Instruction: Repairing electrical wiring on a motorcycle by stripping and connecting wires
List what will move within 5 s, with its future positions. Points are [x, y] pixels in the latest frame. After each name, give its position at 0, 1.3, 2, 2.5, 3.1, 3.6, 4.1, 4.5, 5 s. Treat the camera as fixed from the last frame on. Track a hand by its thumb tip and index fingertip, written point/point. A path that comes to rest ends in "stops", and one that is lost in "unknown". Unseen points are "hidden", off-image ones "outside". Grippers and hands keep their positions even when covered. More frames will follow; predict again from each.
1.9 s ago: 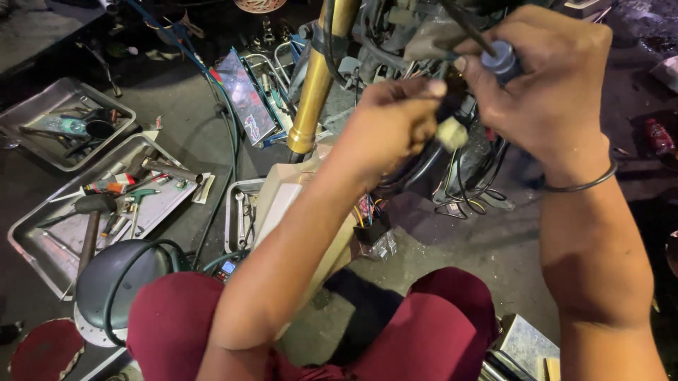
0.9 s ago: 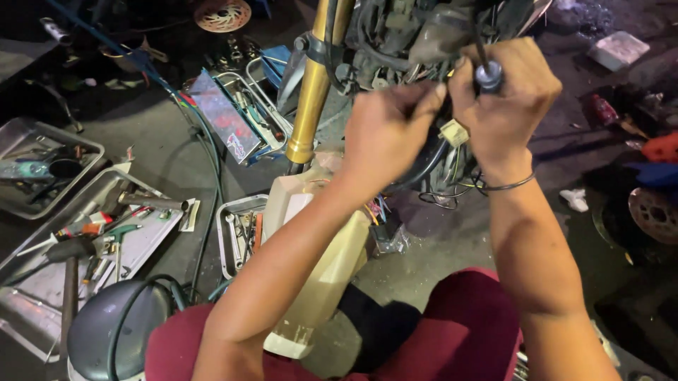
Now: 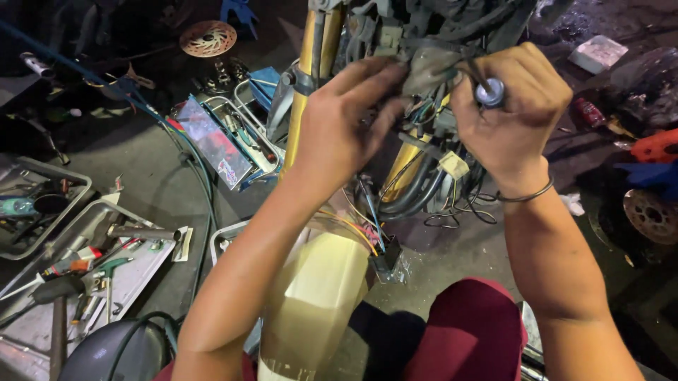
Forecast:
blue-handled circuit test probe: [489, 92] [486, 88] [613, 128] [446, 314] [413, 330] stops
wire bundle with translucent rubber boot: [432, 68] [439, 62] [423, 77] [405, 87] [425, 76] [443, 74] [445, 80] [453, 86] [453, 83]
left hand: [407, 102]/[406, 69] [398, 72]/[397, 62] [396, 83]/[430, 71] [376, 86]/[380, 86] [399, 74]/[416, 65] [415, 71]/[408, 61] [423, 89]/[437, 77] [426, 103]/[447, 82] [434, 85]/[435, 74]
right hand: [464, 64]/[476, 87] [468, 61]/[480, 74] [522, 114]/[529, 113] [464, 273]/[454, 274] [508, 251]/[499, 262] [417, 98]/[457, 95] [440, 102]/[467, 109] [463, 102]/[471, 106] [477, 93]/[494, 76]

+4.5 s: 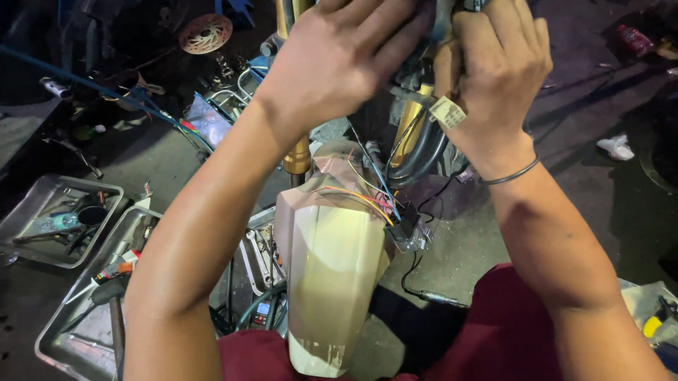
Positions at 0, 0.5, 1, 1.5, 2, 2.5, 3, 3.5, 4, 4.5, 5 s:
wire bundle with translucent rubber boot: [436, 19] [435, 15] [454, 7] [444, 11] [421, 0] outside [405, 6] outside outside [401, 0] outside
left hand: [407, 45]/[427, 15] [415, 22]/[413, 9] [434, 41]/[441, 19] [409, 12]/outside outside [387, 10]/outside outside [407, 24]/[404, 6] outside/[377, 7] [429, 69]/[415, 55] [419, 59]/[412, 69]
right hand: [451, 36]/[462, 40] [464, 21]/outside [470, 16]/[488, 16] [468, 6]/outside [453, 2]/[460, 3] [448, 2]/outside [439, 9]/outside [439, 9]/outside [439, 0]/[460, 0] outside outside

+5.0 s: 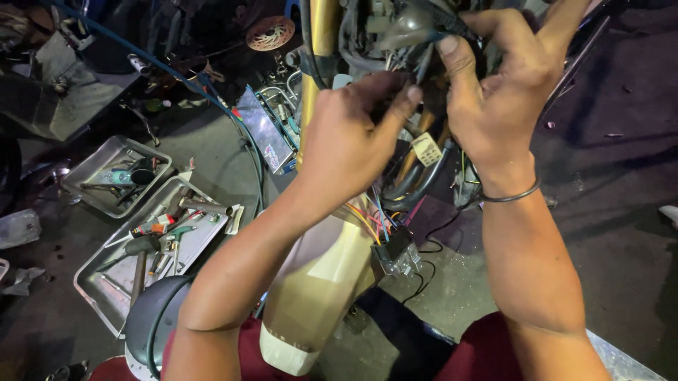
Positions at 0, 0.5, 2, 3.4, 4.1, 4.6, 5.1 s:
left hand: [415, 88]/[413, 96] [412, 93]/[408, 112] [423, 64]/[406, 112] [411, 83]/[398, 120] [407, 98]/[398, 128] [405, 109]/[406, 128] [404, 117]/[412, 104]
right hand: [445, 30]/[468, 28] [450, 27]/[471, 21] [442, 27]/[467, 32] [437, 26]/[464, 34] [438, 34]/[464, 30] [437, 32]/[465, 27] [425, 56]/[459, 26]

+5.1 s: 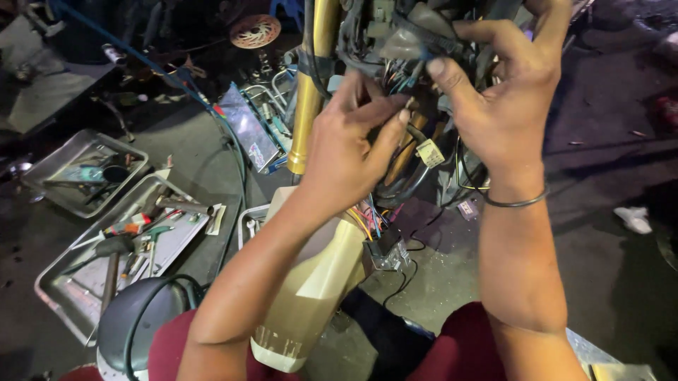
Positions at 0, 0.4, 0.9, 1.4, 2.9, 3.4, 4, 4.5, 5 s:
wire bundle with translucent rubber boot: [411, 40] [410, 53] [409, 56] [408, 57] [413, 51] stops
black and yellow stripped lead wire: hidden [456, 174] [456, 174] [475, 167] [394, 137] [398, 146] [399, 150] [424, 105] [383, 101]
left hand: [406, 117]/[411, 105] [398, 123]/[402, 113] [390, 125]/[389, 117] [385, 119]/[385, 114] [374, 122]/[393, 148] [393, 139]/[396, 158] [391, 136]/[382, 171] [392, 99]/[394, 85] [378, 101]/[371, 82]
right hand: [427, 60]/[457, 34] [430, 91]/[468, 37] [445, 175]/[473, 164] [482, 180]/[466, 161] [415, 133]/[420, 130] [406, 134]/[414, 141] [413, 139]/[414, 151] [428, 109]/[440, 103] [397, 106]/[393, 101]

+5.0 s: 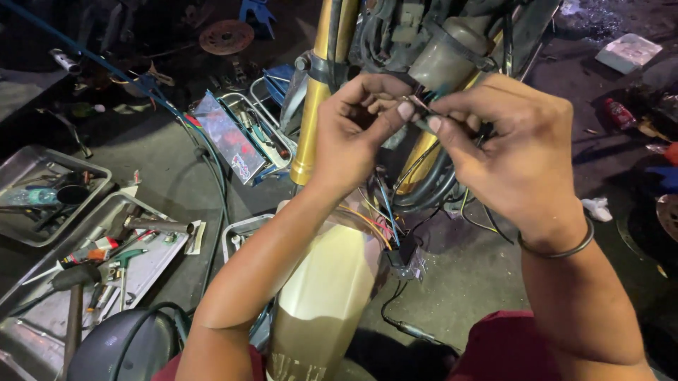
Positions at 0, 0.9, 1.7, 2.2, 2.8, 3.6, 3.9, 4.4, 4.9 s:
black and yellow stripped lead wire: [427, 110] [420, 110] [424, 112] [433, 121] [441, 125] [448, 134] [443, 136] [447, 139] [467, 110]
left hand: [412, 109]/[404, 90] [410, 109]/[404, 87] [413, 112]/[411, 89] [418, 119]/[421, 109] [419, 128]/[427, 114] [423, 137]/[434, 112] [425, 144]/[424, 137] [421, 146]/[433, 130] [447, 108]/[448, 76]
right hand: [435, 114]/[433, 109] [430, 114]/[425, 115] [437, 113]/[430, 119] [446, 124]/[442, 126] [449, 126]/[452, 129] [458, 129]/[457, 131] [454, 130]/[452, 133] [455, 135]/[457, 135] [471, 113]/[478, 111]

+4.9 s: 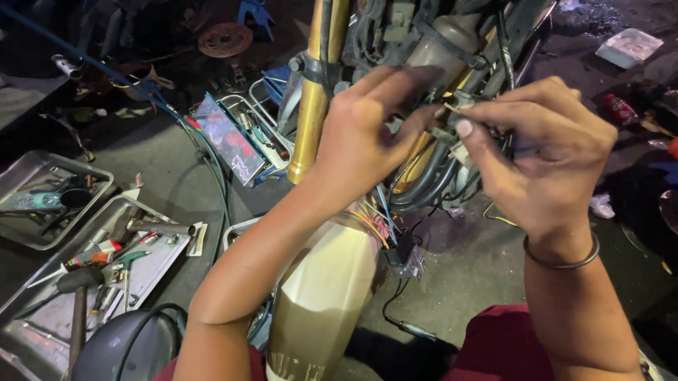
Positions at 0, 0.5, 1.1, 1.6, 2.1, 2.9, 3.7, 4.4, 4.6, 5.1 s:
black and yellow stripped lead wire: [456, 110] [417, 109] [411, 108] [410, 109] [413, 110] [422, 124] [451, 121] [415, 107] stops
left hand: [435, 108]/[436, 76] [408, 110]/[399, 87] [407, 112]/[398, 92] [406, 116]/[398, 97] [402, 112]/[401, 83] [395, 131]/[408, 117] [436, 86]/[410, 103] [396, 96]/[397, 103] stops
right hand: [460, 113]/[467, 110] [429, 107]/[426, 116] [420, 108]/[419, 113] [413, 112]/[417, 112] [417, 112]/[419, 111] [431, 118]/[433, 122] [455, 121]/[464, 123] [431, 115]/[426, 108] stops

